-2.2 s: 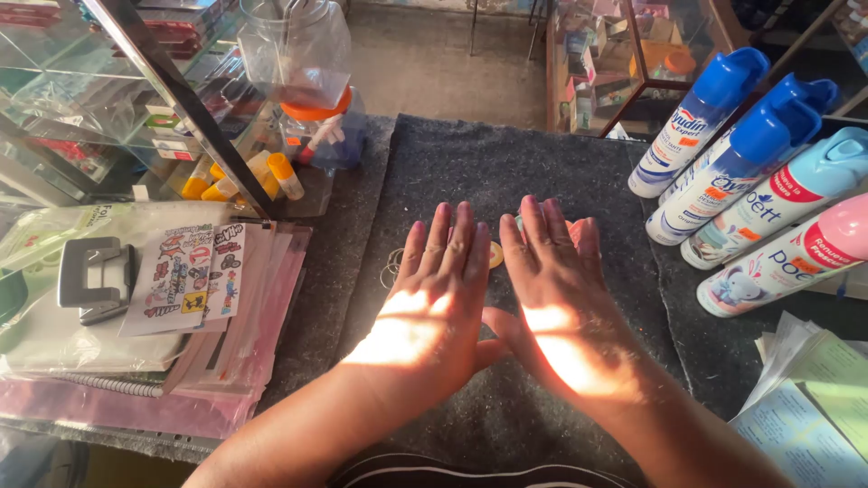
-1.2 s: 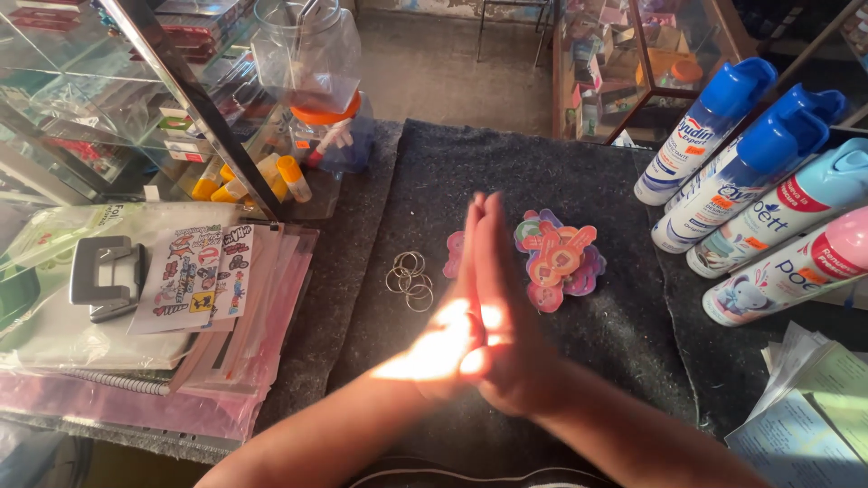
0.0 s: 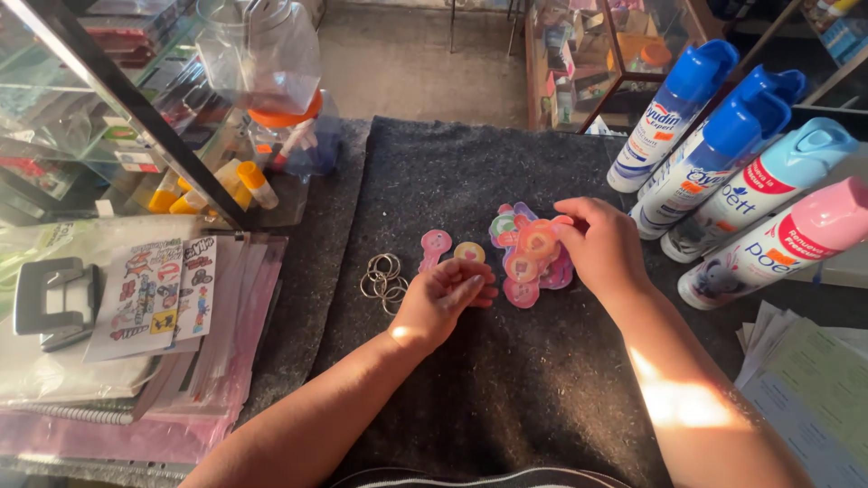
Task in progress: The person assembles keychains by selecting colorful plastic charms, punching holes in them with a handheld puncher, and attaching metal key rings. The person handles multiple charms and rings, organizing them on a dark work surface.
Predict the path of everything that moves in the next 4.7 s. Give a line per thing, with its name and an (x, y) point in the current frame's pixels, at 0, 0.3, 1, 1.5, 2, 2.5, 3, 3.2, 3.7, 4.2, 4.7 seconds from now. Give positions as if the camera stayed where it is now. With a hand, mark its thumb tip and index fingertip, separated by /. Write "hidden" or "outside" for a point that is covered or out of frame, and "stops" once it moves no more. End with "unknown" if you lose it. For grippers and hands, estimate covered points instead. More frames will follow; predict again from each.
orange key-shaped charm: (538, 240) (482, 256) (472, 255) (465, 255) (472, 251) (465, 237) (480, 245) (478, 244) (407, 202) (436, 213) (448, 223)
orange key-shaped charm: (522, 258) (525, 251) (530, 240) (566, 209) (535, 222) (509, 257) (499, 269) (500, 266) (435, 221) (466, 234) (472, 233)
orange key-shaped charm: hidden hidden (519, 267) (519, 267) (519, 267) (519, 267) (520, 265) (521, 265) (521, 263) (522, 256) (469, 237)
left hand: (480, 278)/(488, 270) (469, 265)/(489, 260) (454, 261)/(454, 229) (461, 272)/(457, 233) (456, 258)/(459, 252) (463, 263)/(462, 251) (493, 291)/(483, 256) (491, 287)/(480, 254) (420, 243)/(410, 212) (443, 257)/(436, 230) (464, 267)/(448, 244)
right hand: (553, 228)/(558, 209) (496, 267)/(498, 268) (552, 234)/(560, 222) (580, 209)/(586, 204) (557, 214)/(554, 205) (533, 241)/(517, 229) (512, 261)/(510, 242) (511, 256)/(511, 244) (528, 248)/(539, 225) (544, 237)/(547, 232) (495, 258)/(496, 256)

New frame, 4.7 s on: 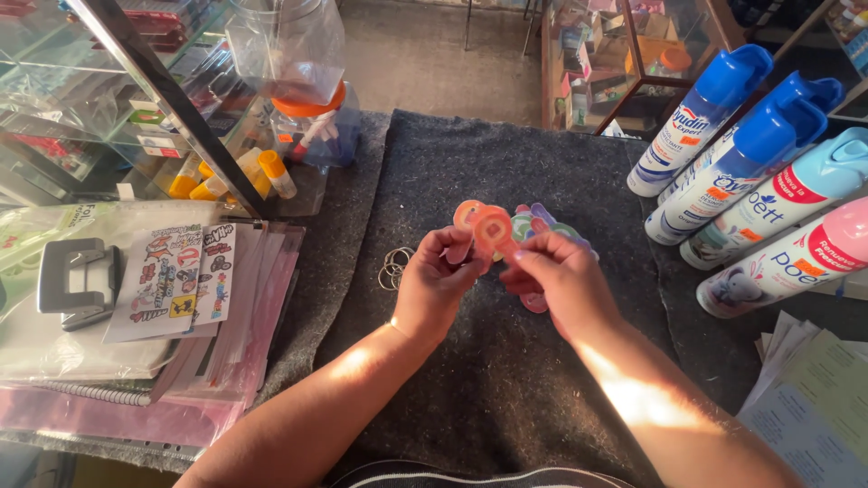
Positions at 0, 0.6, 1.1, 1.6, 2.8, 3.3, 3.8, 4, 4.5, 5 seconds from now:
orange key-shaped charm: (468, 217) (474, 221) (474, 225) (458, 220) (522, 260) (469, 202) (425, 204) stops
orange key-shaped charm: (492, 228) (502, 226) (504, 230) (492, 230) (516, 264) (456, 201) (425, 204) stops
orange key-shaped charm: (490, 232) (518, 245) (524, 249) (541, 235) (512, 269) (448, 203) (425, 204) stops
magenta key-shaped charm: hidden hidden hidden hidden hidden (539, 292) (536, 293) (538, 289) (544, 248) (557, 234)
left hand: (482, 262)/(466, 239) (486, 261)/(469, 238) (493, 264)/(480, 249) (476, 253)/(464, 245) (498, 270)/(494, 265) (439, 219)/(437, 214) (415, 210)/(406, 207) (423, 205)/(402, 216) (525, 249)/(528, 240) (510, 245)/(500, 244)
right hand: (515, 254)/(516, 252) (496, 268)/(499, 283) (493, 266)/(498, 286) (497, 270)/(504, 291) (501, 272)/(512, 293) (564, 244)/(565, 237) (547, 291)/(550, 268) (553, 285)/(560, 278) (547, 252)/(549, 254) (556, 241)/(566, 243)

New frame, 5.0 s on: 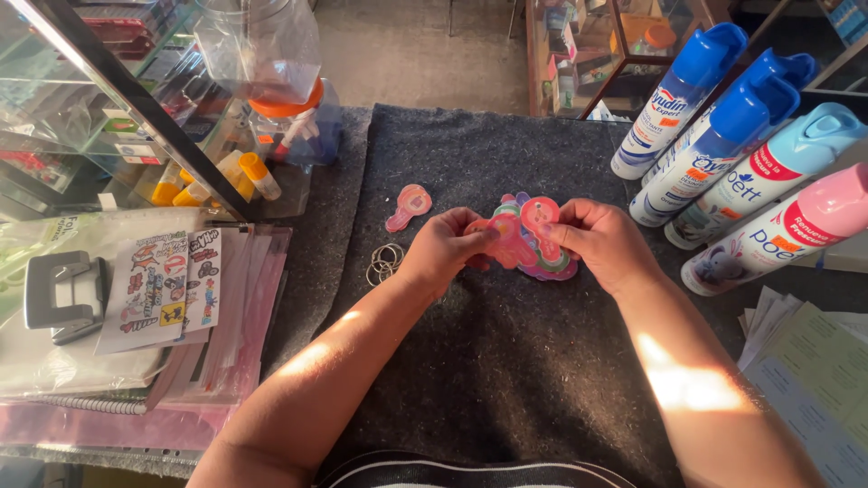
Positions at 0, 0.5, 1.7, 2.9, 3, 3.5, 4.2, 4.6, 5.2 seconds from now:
light pink key-shaped charm: (436, 238) (436, 238) (436, 238) (436, 238) (436, 238) (436, 238) (436, 238) (442, 232) (457, 205)
yellow key-shaped charm: (472, 245) (472, 245) (472, 245) (472, 245) (472, 245) (472, 245) (472, 245) (467, 239) (471, 263)
magenta key-shaped charm: (541, 221) (535, 224) hidden hidden (497, 179) stops
coral pink key-shaped charm: (509, 236) (505, 235) (445, 187) (466, 186) stops
orange key-shaped charm: (481, 233) (474, 230) (411, 173) (431, 179) (446, 157) (427, 178) (412, 200) stops
left hand: (495, 235)/(486, 233) (498, 233)/(485, 234) (429, 181)/(423, 183) (434, 190)/(435, 174) (421, 187)/(421, 172) (408, 206)/(388, 213) (408, 223)/(386, 216) (433, 241)/(419, 241) (451, 215)/(448, 213)
right hand: (541, 228)/(551, 230) (533, 239)/(547, 240) (470, 165)/(470, 159) (443, 171)/(443, 166) (457, 153)/(460, 152) (438, 174)/(442, 167) (432, 186)/(437, 175) (454, 278)/(462, 263) (470, 290)/(481, 290)

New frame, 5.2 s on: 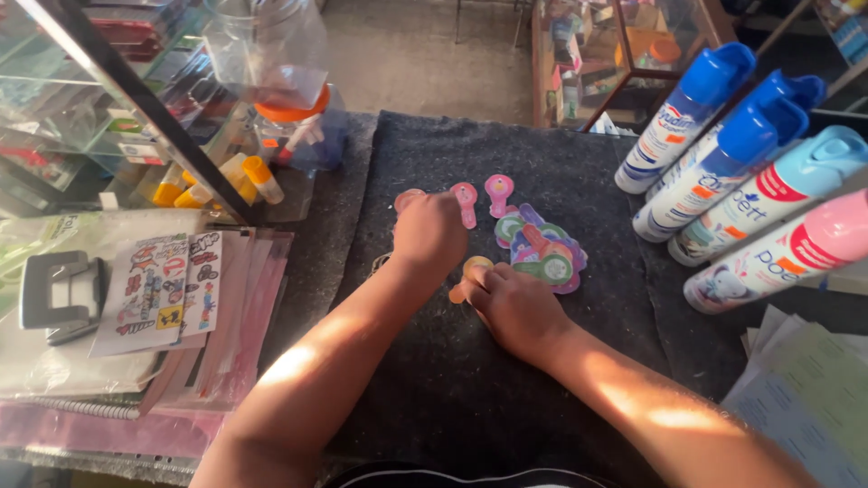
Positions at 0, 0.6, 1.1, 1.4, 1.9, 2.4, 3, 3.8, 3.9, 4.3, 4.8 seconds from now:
light pink key-shaped charm: (460, 215) (476, 189) (479, 204) stops
orange key-shaped charm: (540, 243) (540, 243) (532, 248) (444, 202) (412, 211) stops
green key-shaped charm: (551, 268) (547, 277) (561, 283) (564, 281) (565, 282) (581, 236) (606, 245) hidden hidden hidden (603, 249)
pile of colorful charms: (542, 249) (542, 249) (542, 249) (542, 249) (542, 249) (542, 249) (542, 249) (550, 265) (552, 263) (564, 252) (512, 311)
pink scalloped charm: hidden hidden (541, 279) (541, 279) (541, 279) (541, 279) (541, 279) (549, 286) (550, 285) (568, 267) (522, 324)
left hand: (453, 225)/(450, 222) (506, 220)/(508, 218) (516, 246)/(509, 238) (427, 219)/(427, 205) (394, 222)/(397, 217) (454, 246)/(442, 235) (513, 254)/(492, 236) (536, 286)/(524, 203) (540, 285)/(530, 201) (550, 266)/(527, 214) (495, 312)/(476, 283)
right hand: (470, 301)/(481, 301) (558, 278)/(565, 259) (569, 283)/(567, 262) (574, 283)/(572, 271) (576, 278)/(573, 270) (597, 235)/(596, 230) (610, 237)/(608, 213) (548, 277)/(554, 222) (549, 275)/(557, 221) (561, 264)/(566, 218) (536, 318)/(520, 284)

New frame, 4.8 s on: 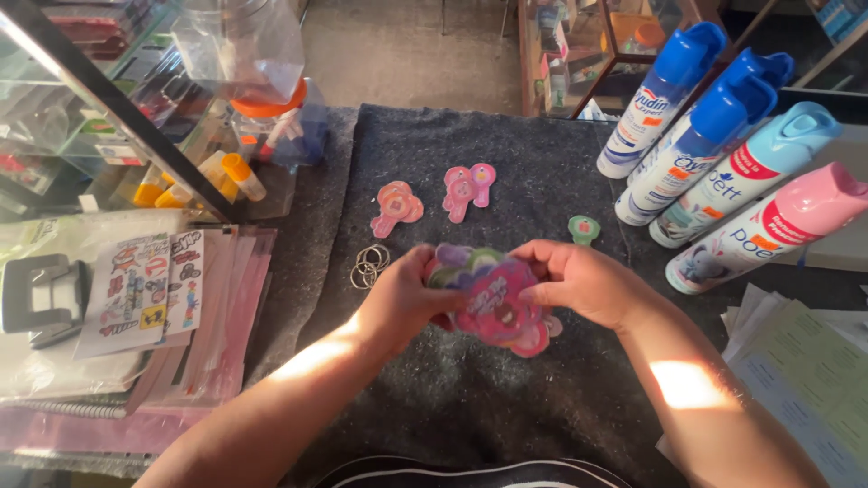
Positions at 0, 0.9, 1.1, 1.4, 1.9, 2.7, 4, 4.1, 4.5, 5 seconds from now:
pile of colorful charms: (491, 296) (477, 360) (475, 361) (474, 366) stops
pink scalloped charm: (500, 308) (478, 349) (478, 350) (492, 323) (481, 279) (474, 279) (478, 298) (486, 299) stops
pink scalloped charm: hidden hidden hidden (486, 375) (486, 375) (486, 375) (486, 375) (482, 357) (479, 345) (467, 296)
left hand: (476, 298)/(458, 270) (457, 347)/(444, 323) (455, 352)/(443, 326) (457, 352)/(446, 325) (473, 288)/(468, 290) (471, 298)/(463, 292) (467, 368)/(455, 325) (469, 361)/(452, 326) (473, 350)/(458, 326) (466, 296)/(460, 302)
right hand: (516, 302)/(501, 269) (484, 323)/(481, 318) (485, 308)/(483, 311) (502, 285)/(501, 288) (500, 281)/(501, 276) (521, 257)/(523, 261) (519, 273)/(526, 259) (500, 295)/(508, 284) (484, 352)/(500, 316) (518, 251)/(506, 254)

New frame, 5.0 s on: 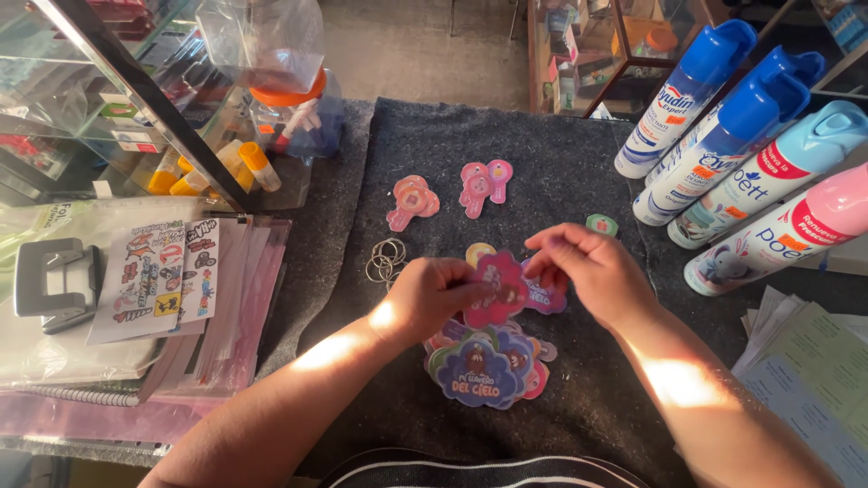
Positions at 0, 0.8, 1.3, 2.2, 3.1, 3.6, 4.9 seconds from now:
pink scalloped charm: (494, 289) (491, 261) (499, 259) (517, 266) (515, 282) (517, 288) (488, 291)
bunch of metal key rings: (387, 262) (387, 262) (387, 262) (407, 281) (421, 282) (418, 289) (450, 274)
left hand: (486, 292)/(479, 298) (482, 285)/(472, 291) (488, 285)/(474, 289) (418, 297)/(406, 272) (432, 266)/(429, 259) (441, 259)/(437, 257) (460, 256)/(457, 240)
right hand: (541, 246)/(528, 250) (546, 237)/(549, 250) (516, 278)/(512, 266) (534, 268)/(538, 262) (519, 316)/(532, 276) (533, 315)/(533, 292) (469, 243)/(466, 242)

